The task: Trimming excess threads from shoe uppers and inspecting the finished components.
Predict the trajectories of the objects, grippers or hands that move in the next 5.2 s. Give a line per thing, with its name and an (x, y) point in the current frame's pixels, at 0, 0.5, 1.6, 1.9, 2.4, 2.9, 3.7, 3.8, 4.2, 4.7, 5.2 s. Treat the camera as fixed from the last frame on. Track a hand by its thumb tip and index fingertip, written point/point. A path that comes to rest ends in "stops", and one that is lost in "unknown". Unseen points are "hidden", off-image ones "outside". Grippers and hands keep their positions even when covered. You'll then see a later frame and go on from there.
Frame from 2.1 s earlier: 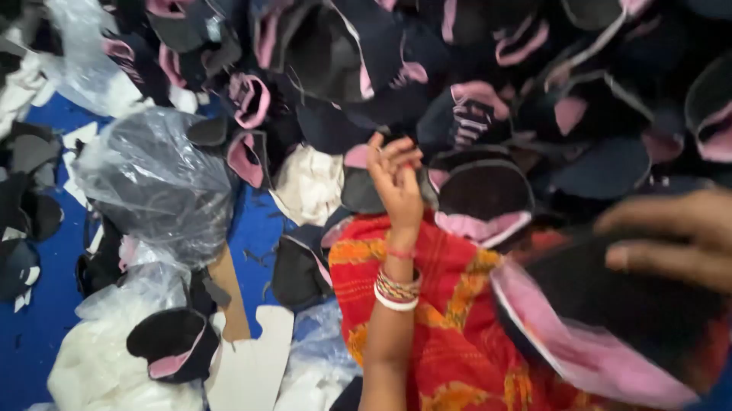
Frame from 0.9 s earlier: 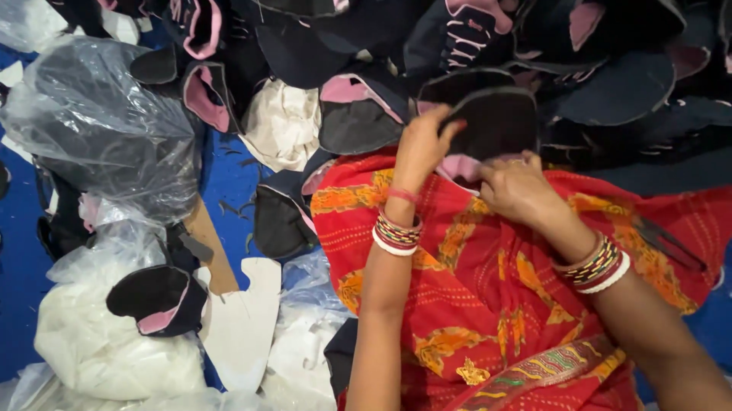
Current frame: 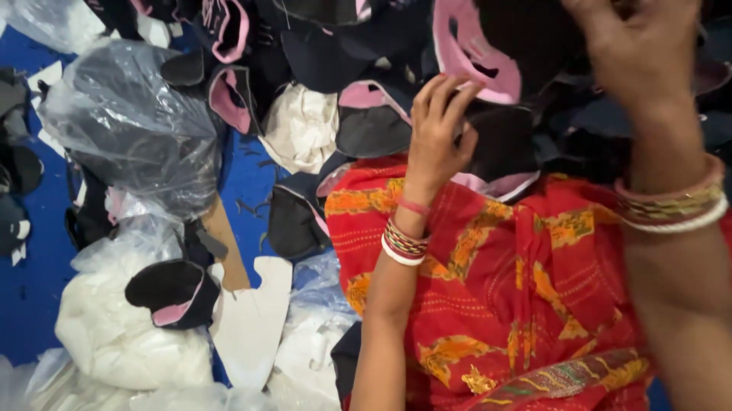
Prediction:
navy shoe upper with pink laces: (509, 43) (505, 74) (494, 85) (484, 83) (476, 90) (475, 89) (466, 89) (474, 89) (490, 100) (488, 103) (491, 97)
black thread snips: (697, 259) (697, 259) (697, 259) (697, 259) (697, 259) (697, 259) (630, 172) (623, 162) (597, 127) (584, 136) (661, 183)
left hand: (473, 116)/(475, 79) (437, 131)/(442, 91) (445, 151)/(460, 126) (444, 143)/(451, 115) (446, 147)/(449, 117) (440, 144)/(449, 118) (415, 131)/(434, 113) (419, 131)/(439, 113) (430, 133)/(450, 118) (432, 134)/(452, 120) (429, 122)/(455, 116)
right hand: (590, 12)/(587, 10) (567, 74)/(549, 56) (520, 119)/(565, 69) (555, 103)/(564, 107) (540, 99)/(556, 95) (614, 96)/(614, 95) (703, 280)/(715, 277) unknown

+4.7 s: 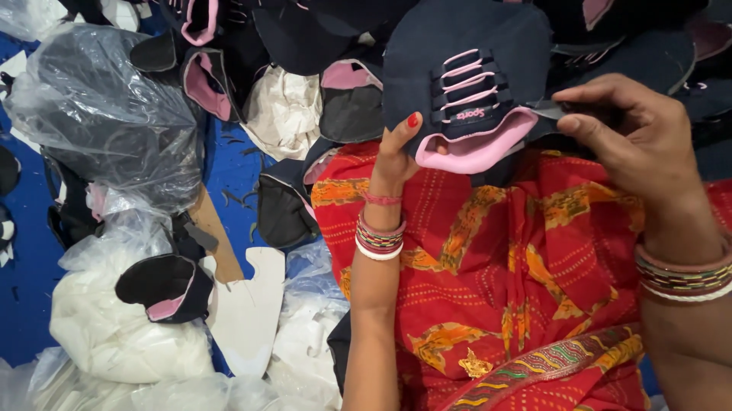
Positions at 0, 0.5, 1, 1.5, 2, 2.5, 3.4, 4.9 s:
navy shoe upper with pink laces: (467, 82) (472, 76) (480, 85) (477, 84) (492, 85) (488, 88) (484, 95) (514, 83)
black thread snips: (574, 112) (657, 156) (583, 122) (598, 121) (606, 90) (594, 91) (570, 94) (628, 71)
left hand: (414, 117)/(435, 100) (410, 105)/(438, 96) (420, 111)/(438, 95) (420, 110)/(441, 98) (438, 114)/(457, 93) (446, 119)/(461, 90) (436, 106)/(441, 76) (435, 108)/(455, 78)
right hand: (565, 121)/(561, 102) (661, 163)/(668, 149) (566, 134)/(568, 105) (587, 127)/(590, 114) (586, 105)/(579, 72) (556, 74)/(531, 78) (561, 97)/(549, 112) (610, 75)/(601, 90)

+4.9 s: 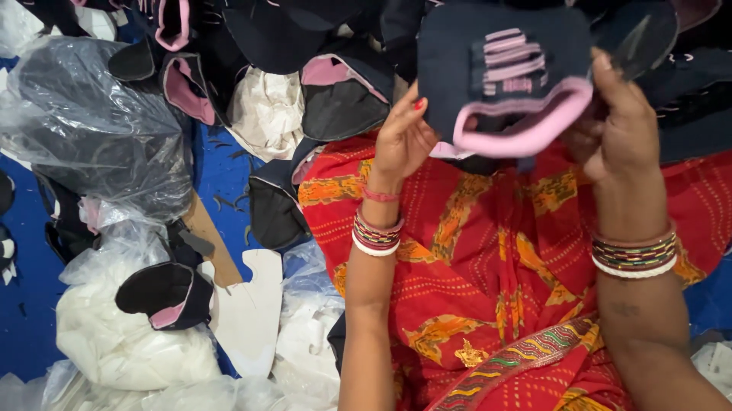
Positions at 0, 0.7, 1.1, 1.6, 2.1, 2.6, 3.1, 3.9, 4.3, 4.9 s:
navy shoe upper with pink laces: (506, 74) (514, 86) (496, 127) (492, 98) (497, 94) (658, 188) hidden hidden hidden hidden
navy shoe upper with pink lining: (469, 158) (469, 158) (469, 158) (469, 158) (469, 158) (480, 184) (496, 169) (427, 74) (323, 84) (323, 97)
navy shoe upper with pink lining: hidden hidden hidden hidden hidden hidden (598, 63) (598, 63) outside (457, 73)
black thread snips: (623, 59) (661, 192) (663, 243) (665, 321) stops
left hand: (426, 104)/(444, 71) (431, 121)/(436, 68) (445, 121)/(450, 138) (403, 112)/(411, 97) (420, 106)/(384, 64) (479, 192)/(471, 163) (501, 183)/(502, 177) (421, 118)/(432, 97) (365, 103)/(354, 70) (430, 116)/(431, 73)
right hand: (604, 61)/(596, 77) (650, 200)/(681, 194) (611, 151)/(575, 130) (538, 143)/(541, 103) (563, 121)/(559, 88) (673, 38)/(654, 22) outside (548, 97)/(557, 79) outside (458, 150)/(445, 124)

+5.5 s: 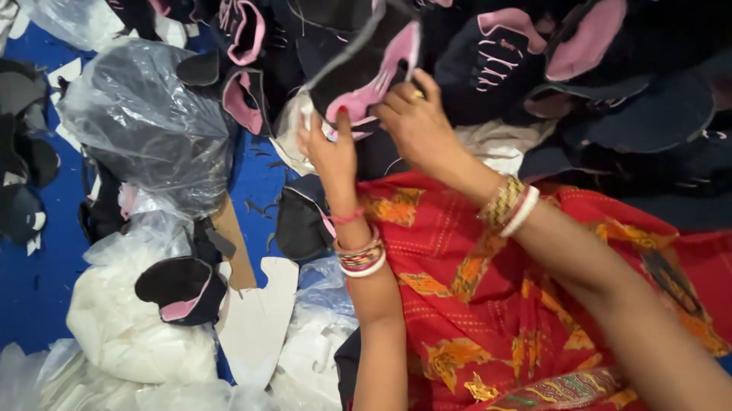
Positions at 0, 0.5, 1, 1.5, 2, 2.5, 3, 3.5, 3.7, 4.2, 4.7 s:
navy shoe upper with pink lining: (375, 151) (366, 147) (337, 175) (307, 204) stops
navy shoe upper with pink lining: (366, 66) (312, 96) (259, 182) (267, 181) stops
navy shoe upper with pink laces: hidden hidden hidden (491, 93) (518, 99) (496, 111) (502, 102) (496, 108) (499, 109) (499, 112) (499, 115)
left hand: (345, 114)/(325, 115) (307, 144)/(309, 151) (308, 140)/(252, 132) (391, 119)/(418, 93) (420, 127)/(430, 86) (459, 167)/(480, 137) (463, 163)/(476, 139) (457, 161)/(474, 142) (461, 163)/(474, 147) (463, 161)/(483, 148) (464, 159)/(484, 147)
right hand: (386, 129)/(379, 116) (477, 12)/outside unknown

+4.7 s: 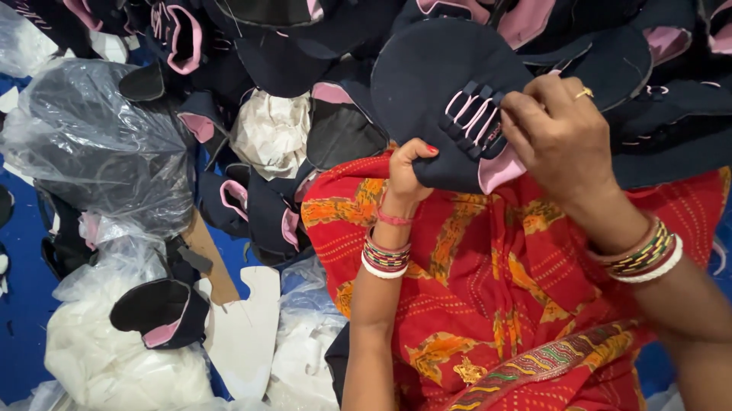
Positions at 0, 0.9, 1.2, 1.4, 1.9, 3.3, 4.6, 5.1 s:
navy shoe upper with pink laces: (455, 103) (459, 101) (462, 100) (461, 100) (457, 98) (462, 103) (473, 116) (474, 108)
left hand: (429, 149)/(446, 135) (433, 136)/(452, 130) (436, 140)/(452, 136) (435, 139)/(450, 137) (433, 135)/(449, 134) (438, 144)/(451, 140) (448, 150)/(458, 137) (446, 141)/(455, 120)
right hand: (506, 114)/(510, 102) (495, 133)/(487, 114) (514, 119)/(503, 105) (506, 101)/(515, 95) (501, 115)/(506, 101) (490, 105)/(496, 91) (491, 129)/(475, 119) (524, 88)/(522, 68)

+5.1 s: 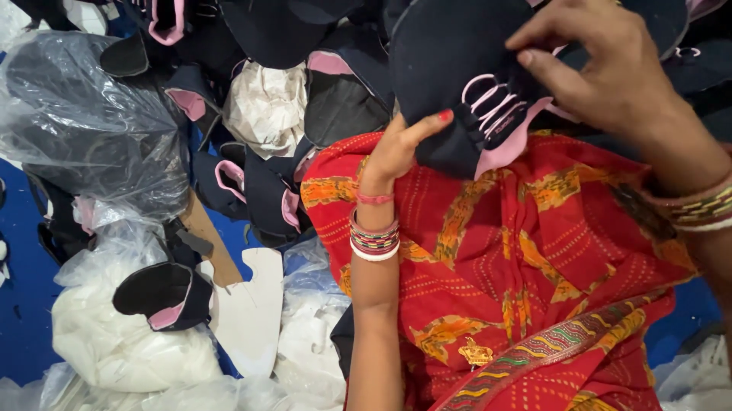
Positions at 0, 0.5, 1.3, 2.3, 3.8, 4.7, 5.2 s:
navy shoe upper with pink laces: (471, 82) (467, 72) (470, 76) (471, 51) hidden hidden hidden
navy shoe upper with pink laces: (663, 25) (663, 25) (663, 25) (663, 25) (663, 25) (610, 18) (381, 90)
left hand: (443, 119)/(452, 95) (439, 101)/(438, 72) (435, 100)/(442, 78) (372, 75)/(408, 70) (409, 71)/(425, 73) (422, 82)/(435, 81) (370, 101)/(422, 78)
right hand: (525, 57)/(524, 34) (495, 96)/(498, 86) (521, 68)/(547, 15) (558, 37)/(551, 19) outside (579, 62)/(569, 45) (561, 75)/(555, 83)

